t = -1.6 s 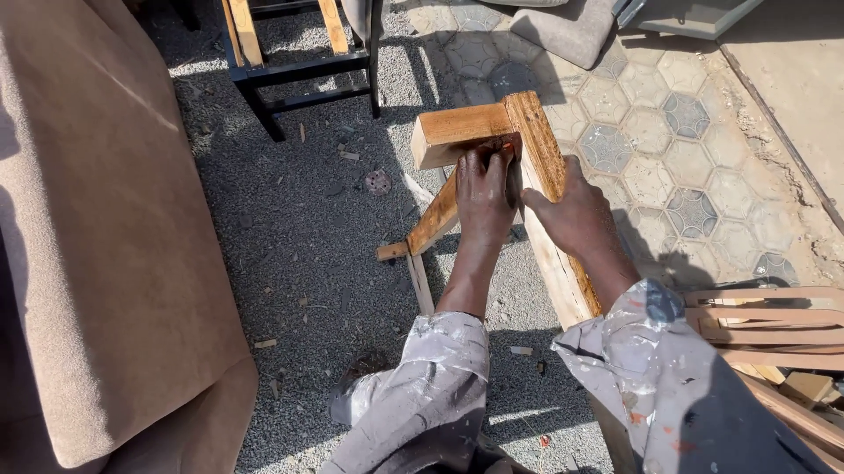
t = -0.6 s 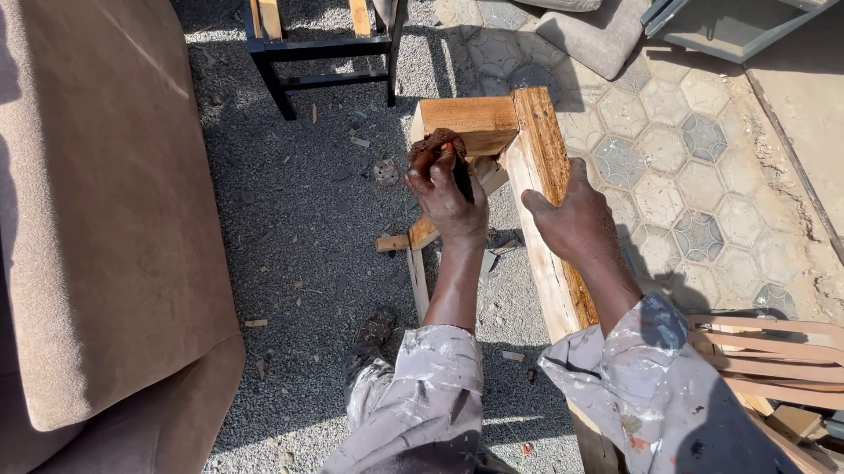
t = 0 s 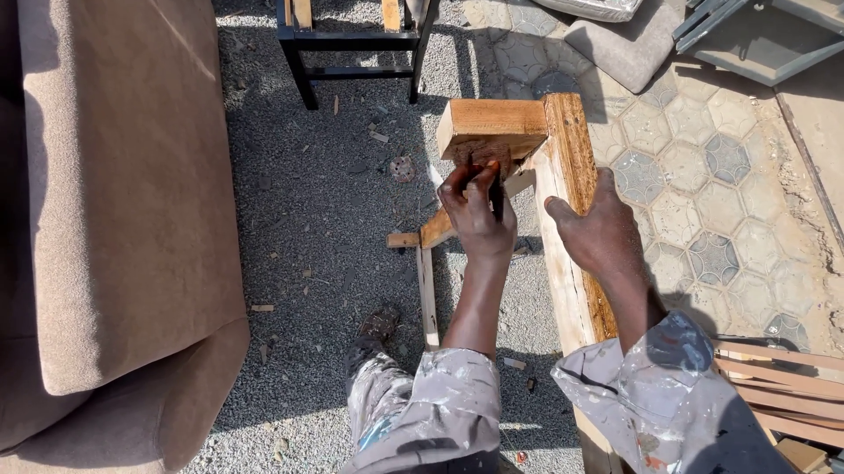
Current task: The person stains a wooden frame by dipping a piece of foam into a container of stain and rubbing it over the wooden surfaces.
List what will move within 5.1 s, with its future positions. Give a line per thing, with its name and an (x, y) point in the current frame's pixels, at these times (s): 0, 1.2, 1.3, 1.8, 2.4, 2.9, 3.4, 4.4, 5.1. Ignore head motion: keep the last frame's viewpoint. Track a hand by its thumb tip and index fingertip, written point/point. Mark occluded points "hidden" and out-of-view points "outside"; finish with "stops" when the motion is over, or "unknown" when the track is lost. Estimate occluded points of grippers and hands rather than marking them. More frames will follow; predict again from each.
wooden frame: (580, 283) (579, 259) (567, 244) (568, 219) (566, 227) (560, 218) (556, 223) (576, 219) (609, 285)
brown stain-soaked foam piece: (483, 158) (509, 181) (513, 179) (444, 158) (435, 167) (477, 177) (479, 127) (438, 209) (581, 268)
left hand: (489, 177)/(485, 170) (494, 181)/(488, 171) (501, 177)/(500, 169) (440, 173)/(439, 164) (425, 169)/(423, 159) (464, 175)/(459, 166) (467, 142)/(475, 130) (435, 196)/(439, 178) (561, 280)/(570, 268)
right hand: (555, 198)/(602, 171) (545, 89)/(595, 101) (545, 78)/(605, 80) (538, 88)/(590, 87) (545, 93)/(595, 91) (533, 85)/(587, 85) (526, 89)/(582, 85) (608, 156)/(614, 169) (636, 286)/(628, 287)

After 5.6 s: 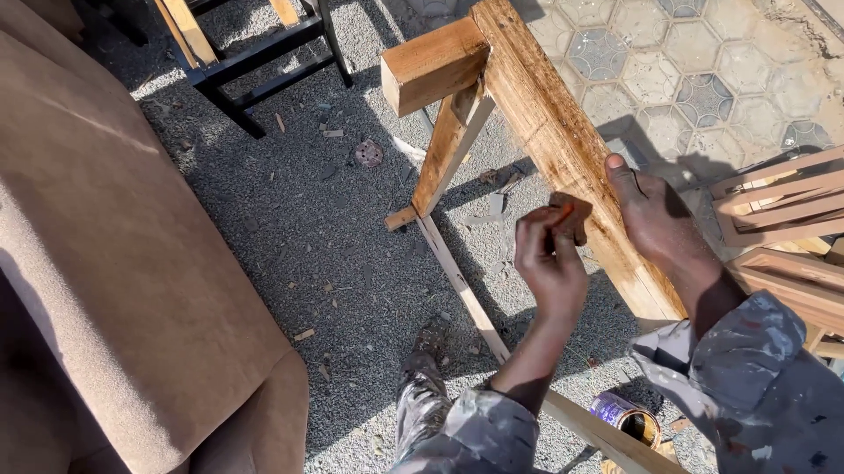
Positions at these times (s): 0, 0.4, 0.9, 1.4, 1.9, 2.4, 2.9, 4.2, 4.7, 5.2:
wooden frame: (580, 171) (584, 179) (641, 272) (667, 300) (681, 278) (691, 304) (681, 330) (750, 367) (748, 370) (729, 341)
brown stain-soaked foam piece: (570, 216) (616, 289) (597, 245) (709, 417) (664, 314) (667, 326) (622, 277) (761, 449) outside outside
left hand: (557, 229)/(561, 212) (594, 283)/(606, 272) (578, 251)/(571, 234) (698, 400)/(698, 389) (664, 318)/(662, 315) (670, 331)/(664, 321) (621, 280)/(605, 262) (754, 451)/(757, 448) outside outside
right hand: (609, 155)/(635, 208) (612, 156)/(623, 193) (753, 391)/(726, 343) (758, 365)/(727, 327) (772, 358)/(723, 344) (769, 348)/(737, 319) (827, 416)/(754, 344) outside outside/(837, 427) outside

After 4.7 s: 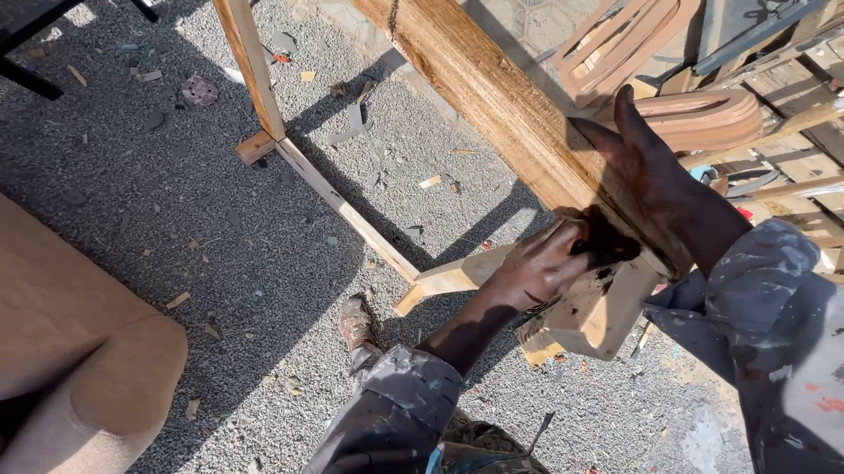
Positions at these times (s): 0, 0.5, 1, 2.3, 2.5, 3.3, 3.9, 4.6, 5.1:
wooden frame: (455, 59) (456, 57) (406, 35) (409, 35) (418, 33) (413, 26) (481, 46) (532, 93) (541, 107)
brown stain-soaked foam piece: (607, 240) (616, 264) (599, 264) (570, 299) (609, 262) (632, 265) (653, 264) (660, 281) (683, 281)
left hand: (569, 275)/(599, 256) (600, 270)/(607, 252) (611, 260)/(613, 256) (585, 288)/(593, 282) (597, 260)/(604, 259) (630, 260)/(640, 248) (672, 281)/(670, 261) (670, 277)/(683, 265) (685, 303)/(693, 294)
right hand: (642, 91)/(567, 113) (688, 215)/(651, 221) (677, 243)/(669, 250) (674, 233)/(679, 232) (673, 233)/(675, 238) (681, 251)/(670, 240) (683, 257)/(670, 224) (684, 246)/(677, 222) (680, 241)/(668, 223)

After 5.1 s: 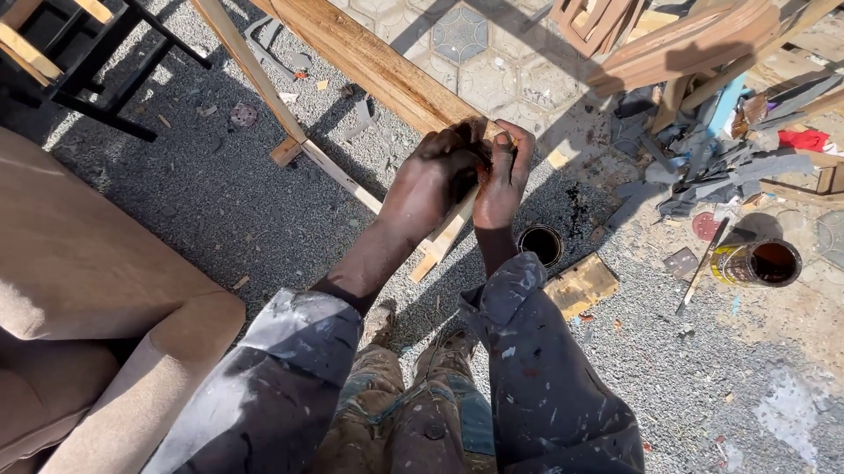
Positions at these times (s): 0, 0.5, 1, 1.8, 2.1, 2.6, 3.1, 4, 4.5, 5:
wooden frame: (336, 39) (334, 59) (312, 69) (337, 96) (307, 82) (320, 85) (284, 54) (272, 74) (265, 59) (267, 43)
brown stain-soaked foam piece: (472, 158) (433, 219) (450, 183) (358, 257) (437, 211) (458, 223) (467, 217) (457, 228) (413, 278) (408, 280)
left hand: (480, 178)/(483, 168) (430, 232)/(442, 225) (444, 194)/(454, 184) (363, 262)/(374, 253) (428, 208)/(446, 174) (431, 237)/(446, 192) (430, 182)/(443, 194) (414, 194)/(434, 196) (423, 197)/(435, 200) (425, 190)/(439, 195)
right hand: (506, 134)/(502, 122) (490, 147)/(486, 131) (478, 160)/(478, 148) (470, 172)/(470, 153) (472, 185)/(481, 154) (439, 211)/(468, 205) (458, 211)/(474, 205) (458, 226)/(468, 213) (413, 270)/(424, 262) (405, 268)/(420, 263)

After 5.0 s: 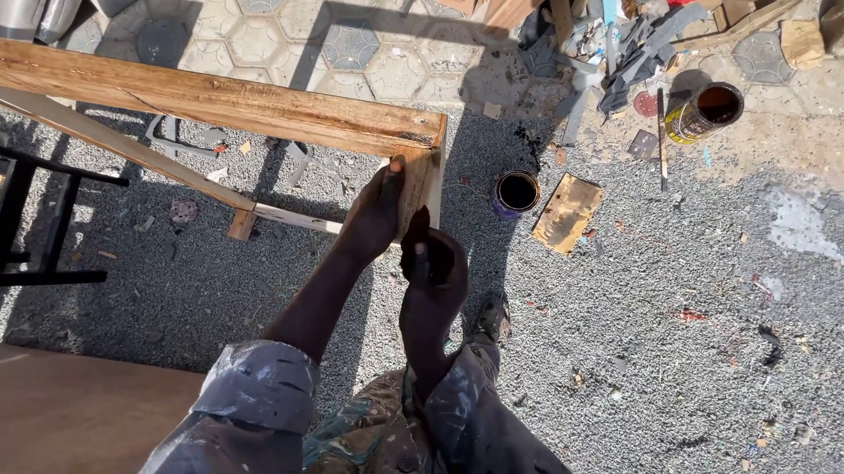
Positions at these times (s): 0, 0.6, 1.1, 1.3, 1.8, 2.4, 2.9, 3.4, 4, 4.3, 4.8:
wooden frame: (178, 92) (167, 94) (143, 106) (146, 105) (133, 104) (125, 132) (109, 113) (102, 105) (97, 119) (102, 122) (106, 125)
brown stain-soaked foam piece: (425, 253) (445, 200) (432, 194) (374, 148) (363, 184) (406, 213) (422, 199) (424, 192) (408, 256) (388, 262) (371, 251)
left hand: (397, 163)/(410, 168) (396, 160)/(411, 165) (398, 170)/(413, 176) (380, 199)/(361, 161) (360, 186)/(364, 183) (414, 209)/(419, 197) (425, 207)/(432, 196) (433, 194)/(435, 188) (419, 247)/(413, 233) (396, 244)/(389, 232) (379, 243)/(374, 231)
right hand: (416, 243)/(428, 231) (436, 201)/(444, 189) (431, 200)/(438, 175) (363, 147)/(360, 111) (368, 188)/(361, 117) (352, 195)/(352, 148) (348, 151)/(330, 127) (342, 148)/(324, 125) (337, 168)/(322, 144) (339, 162)/(326, 140) (363, 166)/(345, 145)

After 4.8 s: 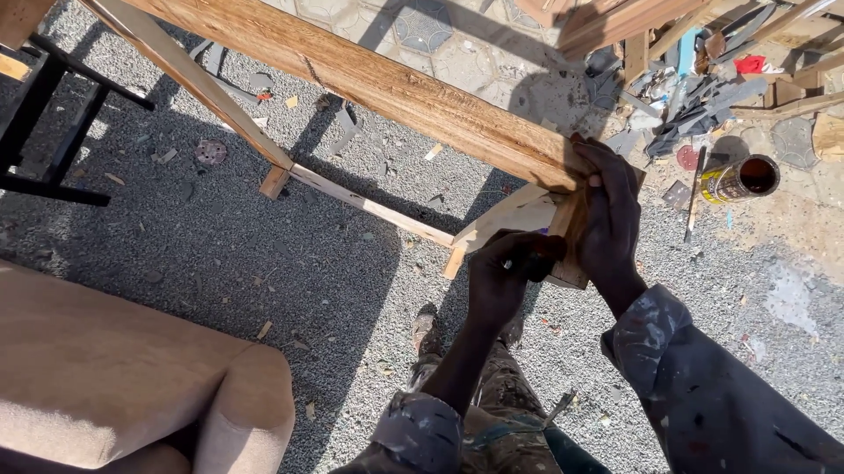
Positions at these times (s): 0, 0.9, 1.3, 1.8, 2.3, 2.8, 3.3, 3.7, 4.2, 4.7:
wooden frame: (336, 66) (344, 71) (352, 71) (428, 69) (364, 13) (387, 46) (378, 35) (407, 48) (376, 59) (366, 98)
brown stain-soaked foam piece: (541, 255) (525, 284) (504, 132) (413, 33) outside outside outside outside (316, 111) (511, 168)
left hand: (549, 249)/(551, 237) (532, 268)/(531, 259) (511, 154)/(513, 136) (436, 34)/(434, 23) outside outside outside (295, 29)/outside (309, 117)/(310, 111) (501, 180)/(494, 168)
right hand: (603, 177)/(580, 150) (601, 175)/(576, 151) (663, 141)/(606, 127) (602, 170)/(650, 97) (485, 20)/(503, 89) (516, 20)/(524, 78) (511, 11)/(518, 89) (514, 26)/(519, 74) (628, 95)/(600, 127) (610, 195)/(587, 186)

